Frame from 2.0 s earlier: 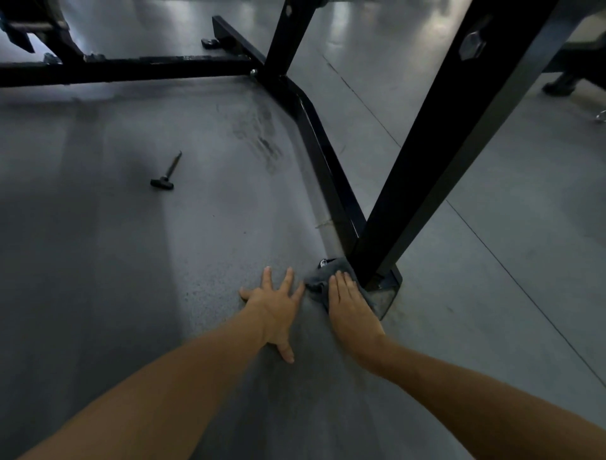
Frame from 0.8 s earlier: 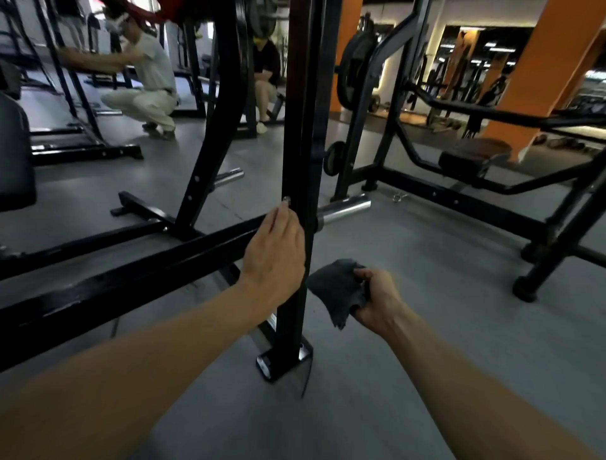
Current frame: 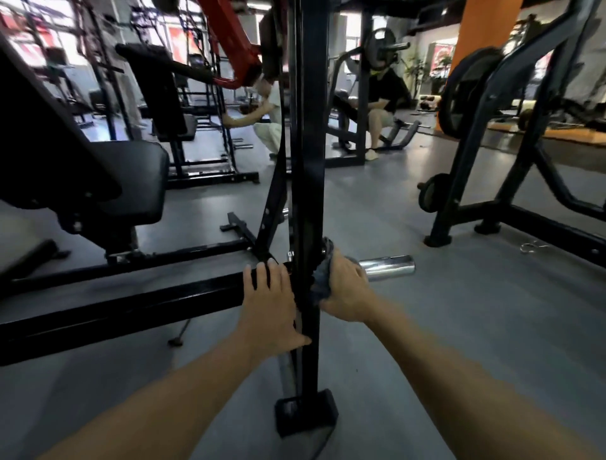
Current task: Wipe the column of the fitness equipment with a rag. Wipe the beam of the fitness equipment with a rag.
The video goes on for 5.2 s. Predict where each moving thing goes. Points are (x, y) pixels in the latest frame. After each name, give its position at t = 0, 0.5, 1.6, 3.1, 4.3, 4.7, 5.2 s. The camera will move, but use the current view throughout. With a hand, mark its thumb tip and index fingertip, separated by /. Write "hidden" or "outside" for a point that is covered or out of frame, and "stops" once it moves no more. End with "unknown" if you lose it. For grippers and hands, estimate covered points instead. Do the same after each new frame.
dark gray rag: (324, 272) (326, 269) (298, 239) (138, 98) hidden hidden hidden
left hand: (316, 337)/(280, 262) (302, 329)/(280, 261) (207, 326)/(230, 272) (135, 81)/(117, 86) unknown
right hand: (310, 296)/(322, 248) (329, 286)/(328, 262) (279, 285)/(277, 262) (123, 70)/(127, 86) unknown

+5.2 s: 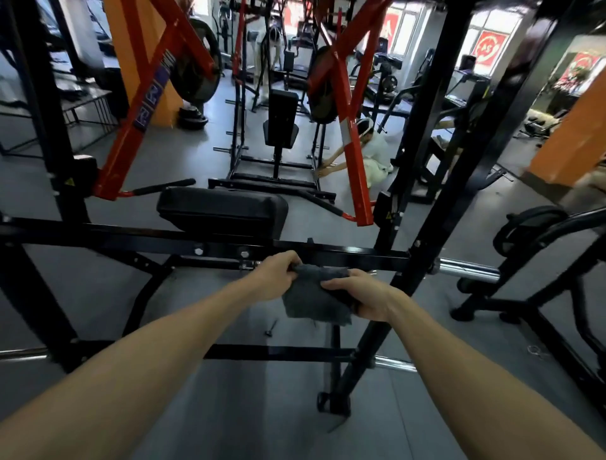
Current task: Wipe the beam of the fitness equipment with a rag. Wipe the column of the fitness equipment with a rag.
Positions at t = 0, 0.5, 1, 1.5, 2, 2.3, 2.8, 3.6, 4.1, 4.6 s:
dark gray rag: (317, 294) (368, 287) (374, 293) (403, 311) (380, 335) (372, 328) (357, 345) (364, 334) (388, 287) (389, 289)
left hand: (291, 272)/(299, 272) (330, 279)/(337, 269) (315, 270)/(322, 239) (319, 287)/(321, 252) (324, 352)/(319, 323) (335, 368)/(329, 342) (350, 367)/(343, 343) (363, 355)/(344, 331) (356, 341)/(341, 326) (392, 329)/(382, 303)
right hand: (322, 286)/(316, 282) (375, 276)/(368, 276) (379, 279)/(374, 281) (410, 299)/(405, 297) (381, 325)/(377, 322) (374, 322)/(370, 315) (354, 369)/(355, 351) (363, 352)/(363, 336) (383, 299)/(390, 287) (386, 304)/(388, 286)

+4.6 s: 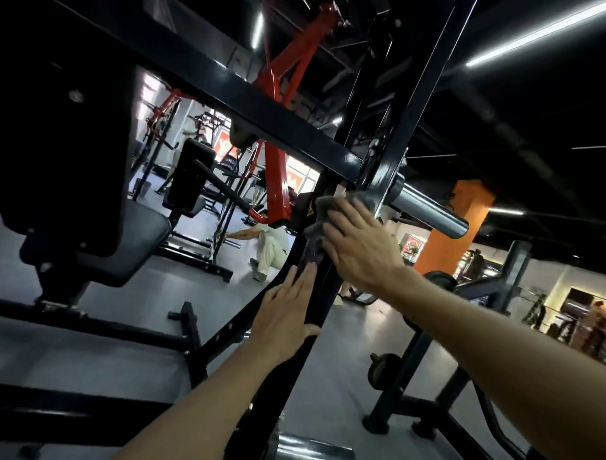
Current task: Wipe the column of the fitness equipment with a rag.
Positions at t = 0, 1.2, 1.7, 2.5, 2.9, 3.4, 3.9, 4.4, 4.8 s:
dark gray rag: (330, 218) (358, 227) (367, 235) (309, 348) (312, 336) (270, 435) outside outside outside
left hand: (324, 323)/(313, 259) (324, 243)/(358, 220) (318, 240)/(362, 235) (313, 309)/(355, 296) (314, 336)/(337, 316) (262, 436)/(283, 405) (241, 451)/(277, 422) outside outside
right hand: (325, 240)/(325, 225) (320, 262)/(361, 240) (352, 252)/(363, 217) (283, 370)/(318, 333) (293, 366)/(315, 320) outside/(270, 432) outside outside outside

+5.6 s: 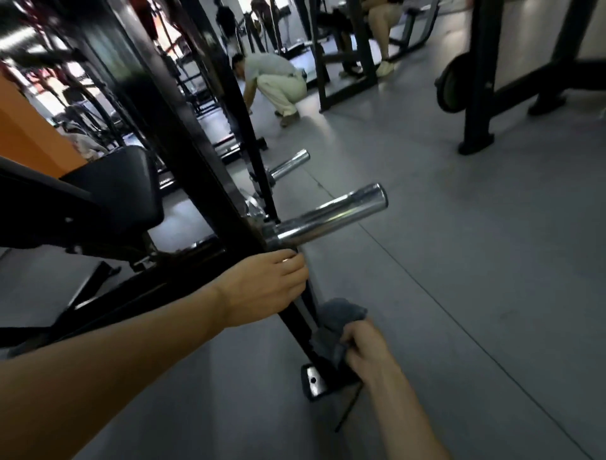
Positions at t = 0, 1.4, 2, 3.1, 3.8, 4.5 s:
dark gray rag: (336, 328) (311, 222) (300, 225) (308, 272) outside outside
left hand: (285, 279)/(297, 270) (236, 234)/(240, 184) (233, 237)/(234, 187) (179, 203)/(200, 148) outside outside
right hand: (345, 344)/(336, 321) (303, 260)/(288, 228) (301, 245)/(289, 226) (300, 256)/(288, 264) outside outside

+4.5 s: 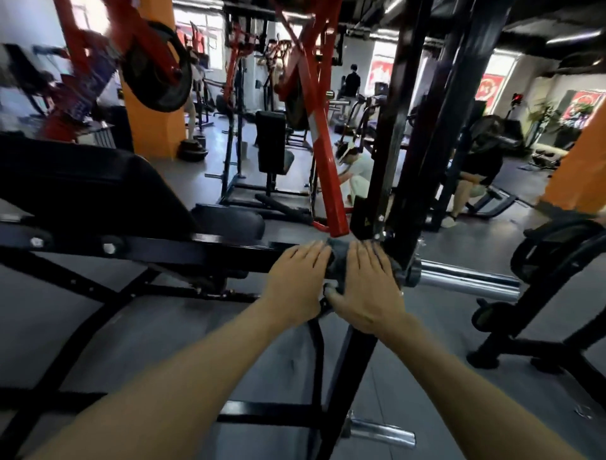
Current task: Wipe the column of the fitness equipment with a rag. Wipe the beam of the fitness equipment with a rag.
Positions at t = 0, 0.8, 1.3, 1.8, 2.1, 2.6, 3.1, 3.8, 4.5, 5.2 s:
dark gray rag: (345, 260) (340, 261) (331, 257) (341, 261) (321, 259) (346, 261) (307, 259) (330, 259) (433, 323) (414, 266)
left hand: (323, 288)/(329, 240) (271, 281)/(267, 238) (269, 281)/(267, 239) (268, 284)/(268, 239) (272, 286)/(270, 235) (268, 280)/(271, 233) (271, 283)/(272, 233) (269, 291)/(265, 234) (369, 281)/(381, 247) (423, 251)/(437, 220)
right hand: (330, 280)/(355, 242) (356, 260)/(355, 250) (333, 259)/(332, 247) (363, 272)/(360, 244) (328, 269)/(331, 251) (362, 281)/(361, 240) (314, 263)/(313, 251) (342, 280)/(336, 246) (450, 311)/(437, 301) (426, 279)/(421, 250)

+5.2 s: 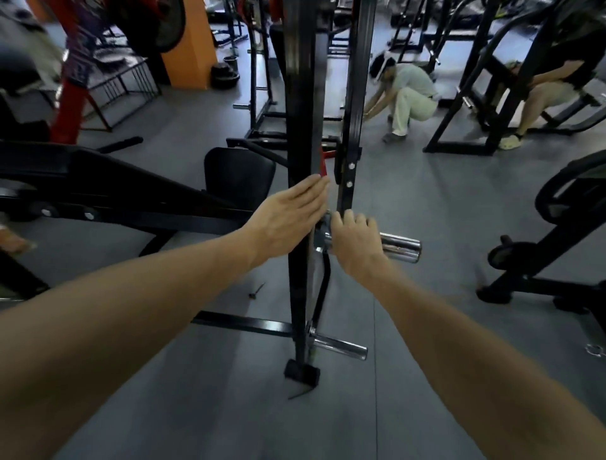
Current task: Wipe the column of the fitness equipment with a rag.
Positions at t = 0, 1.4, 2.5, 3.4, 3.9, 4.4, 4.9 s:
dark gray rag: (329, 229) (347, 239) (305, 207) (309, 213) (311, 211) (279, 174) (279, 223)
left hand: (308, 223)/(331, 192) (301, 233)/(329, 200) (282, 151)/(333, 118) (287, 179)/(332, 146) (281, 188)/(321, 152) (217, 234)/(233, 201) (223, 257)/(235, 221)
right hand: (339, 241)/(338, 213) (357, 253)/(360, 221) (305, 208)/(306, 210) (310, 215)/(311, 204) (318, 220)/(315, 217) (289, 179)/(281, 165) (286, 239)/(279, 211)

